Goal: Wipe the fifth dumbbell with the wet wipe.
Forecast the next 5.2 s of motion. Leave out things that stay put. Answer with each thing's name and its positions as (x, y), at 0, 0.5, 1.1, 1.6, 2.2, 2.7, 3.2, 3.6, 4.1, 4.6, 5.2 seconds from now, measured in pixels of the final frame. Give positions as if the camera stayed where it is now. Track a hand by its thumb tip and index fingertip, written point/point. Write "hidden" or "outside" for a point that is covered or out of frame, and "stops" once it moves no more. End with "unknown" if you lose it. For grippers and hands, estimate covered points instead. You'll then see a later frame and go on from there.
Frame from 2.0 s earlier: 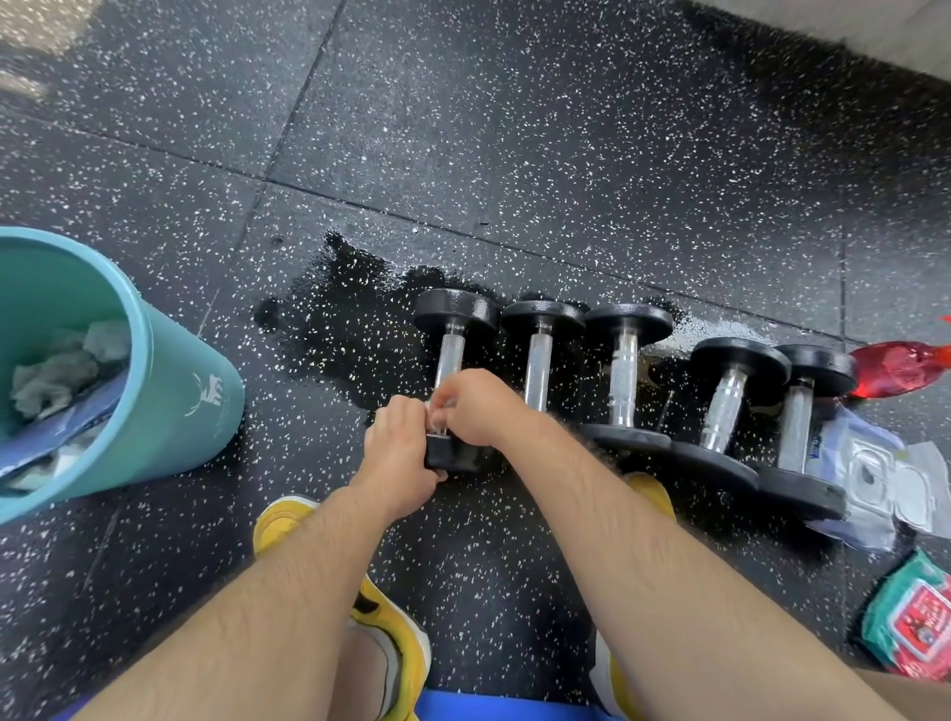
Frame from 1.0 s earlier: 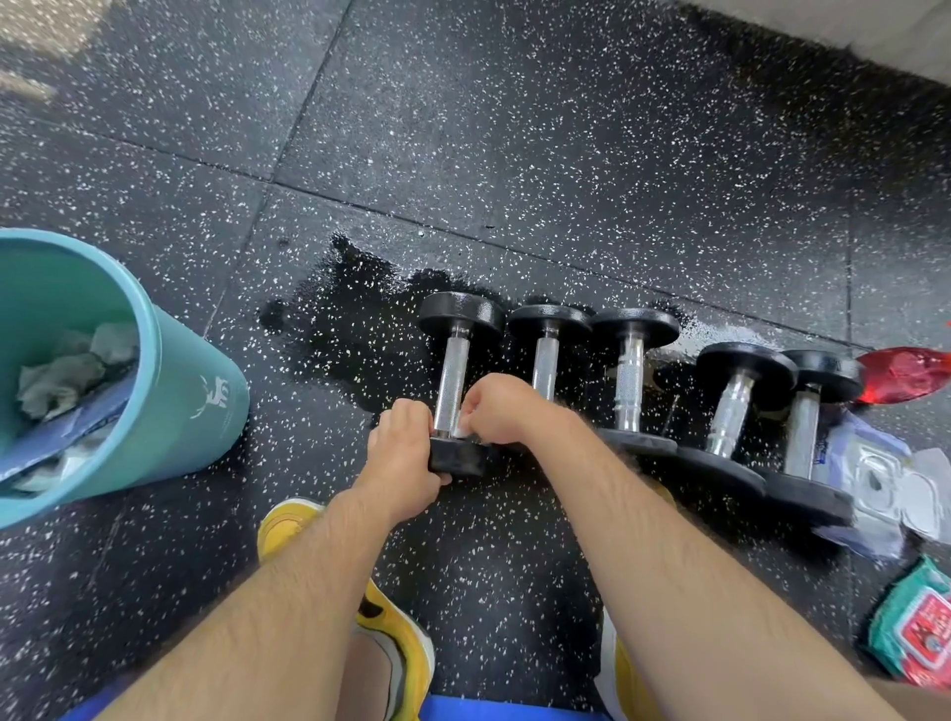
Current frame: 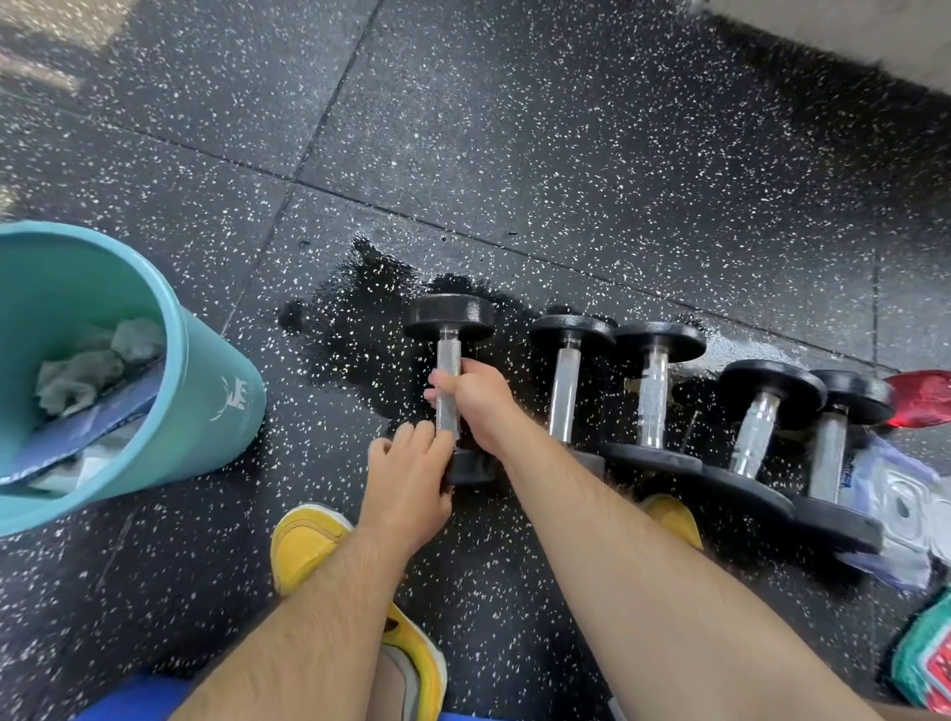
white wet wipe: (437, 389) (448, 339) (443, 355) (436, 352) (445, 365) (439, 374) (435, 414) (445, 432) (435, 347) (454, 341) (473, 342)
left hand: (446, 489)/(447, 457) (443, 471)/(450, 438) (455, 479)/(448, 440) (454, 477)/(435, 443) stops
right hand: (433, 378)/(431, 372) (455, 348)/(449, 345) (448, 360)/(442, 363) (436, 349)/(437, 359) (451, 370)/(452, 385) (453, 373)/(459, 394) (441, 416)/(441, 427) (459, 429)/(468, 437) (441, 335)/(449, 363) (446, 327)/(464, 344) (475, 328)/(465, 350)

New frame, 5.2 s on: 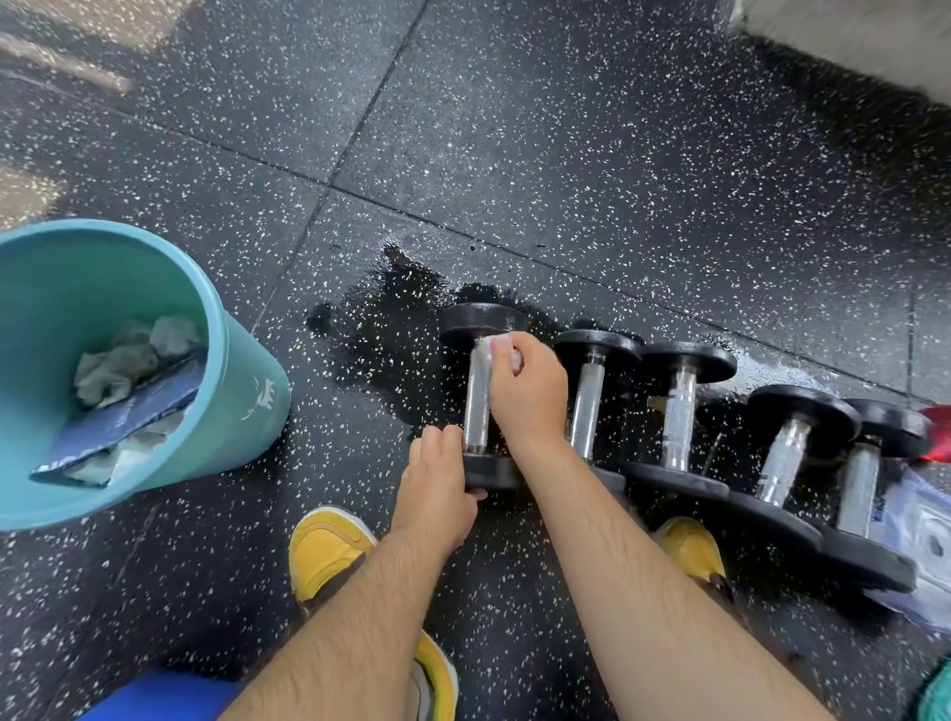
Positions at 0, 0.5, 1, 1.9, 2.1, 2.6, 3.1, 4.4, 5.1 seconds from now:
white wet wipe: (502, 354) (486, 366) (484, 365) (510, 361) (489, 355) (463, 355) (470, 363) (469, 353) (475, 358)
right hand: (506, 340)/(494, 362) (535, 355)/(525, 372) (533, 367)/(522, 373) (532, 363)/(523, 371) (503, 353)/(494, 375) (472, 354)/(473, 366) (485, 369)/(492, 359) (472, 338)/(495, 357) (477, 345)/(470, 380)

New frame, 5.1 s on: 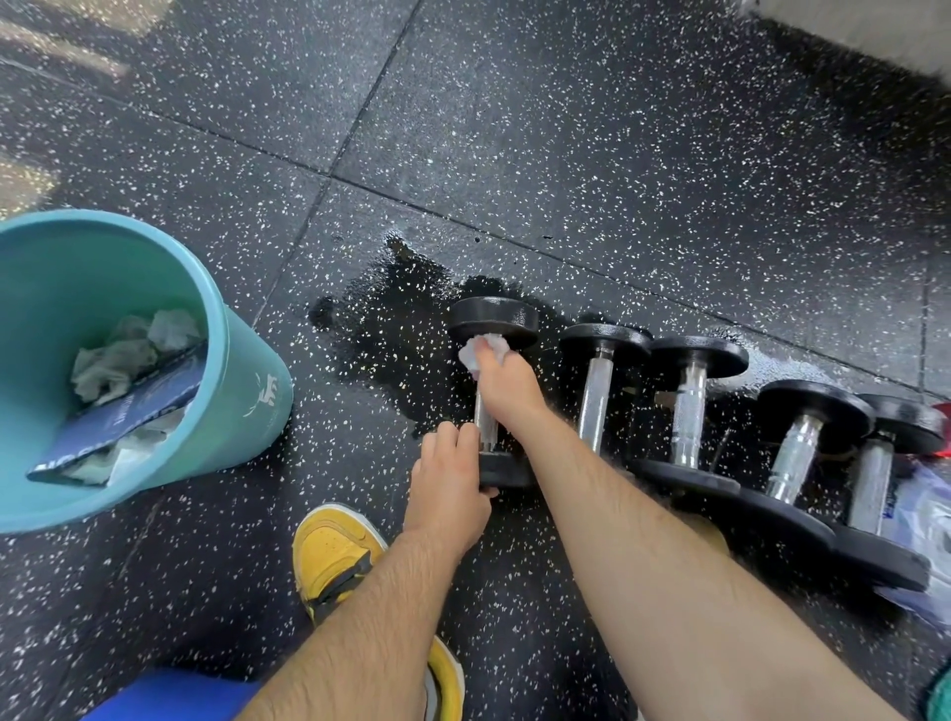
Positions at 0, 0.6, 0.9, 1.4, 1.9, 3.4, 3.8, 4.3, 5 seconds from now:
white wet wipe: (481, 352) (481, 357) (479, 354) (477, 360) (474, 375) (478, 426) (476, 438) stops
left hand: (491, 485)/(477, 446) (487, 486)/(473, 448) (484, 487)/(474, 446) (489, 485)/(474, 448) (488, 486)/(473, 446) (490, 484)/(477, 447) (490, 482)/(472, 444) (490, 482)/(466, 414) (493, 484)/(473, 426)
right hand: (483, 339)/(476, 375) (477, 350)/(476, 381) (500, 334)/(489, 362) (483, 370)/(481, 373) (478, 373)/(485, 388) (476, 405)/(494, 428) (467, 431)/(503, 446) (464, 435)/(486, 452) (495, 429)/(508, 437)

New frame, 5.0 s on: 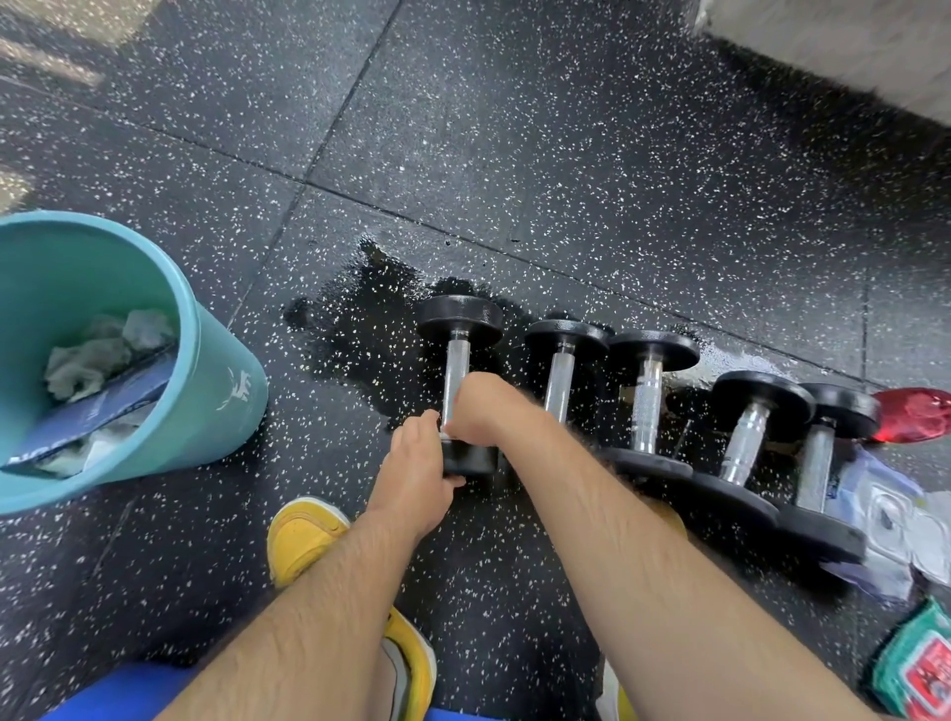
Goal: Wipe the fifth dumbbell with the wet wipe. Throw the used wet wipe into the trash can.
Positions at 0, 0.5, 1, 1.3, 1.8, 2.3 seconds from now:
white wet wipe: (444, 434) (436, 371) (442, 394) (455, 407) (388, 328) (25, 179)
black dumbbell with chrome handle: (455, 384) (453, 387) (455, 386) (462, 388) (441, 417) (441, 417)
left hand: (461, 474)/(441, 419) (462, 470)/(427, 396) (463, 475)/(432, 391) (475, 476)/(447, 395) (386, 353)/(398, 347) outside/(12, 229)
right hand: (462, 421)/(473, 427) (452, 364)/(460, 370) (461, 403)/(456, 397) (472, 424)/(458, 424) (400, 344)/(401, 339) (50, 251)/(55, 247)

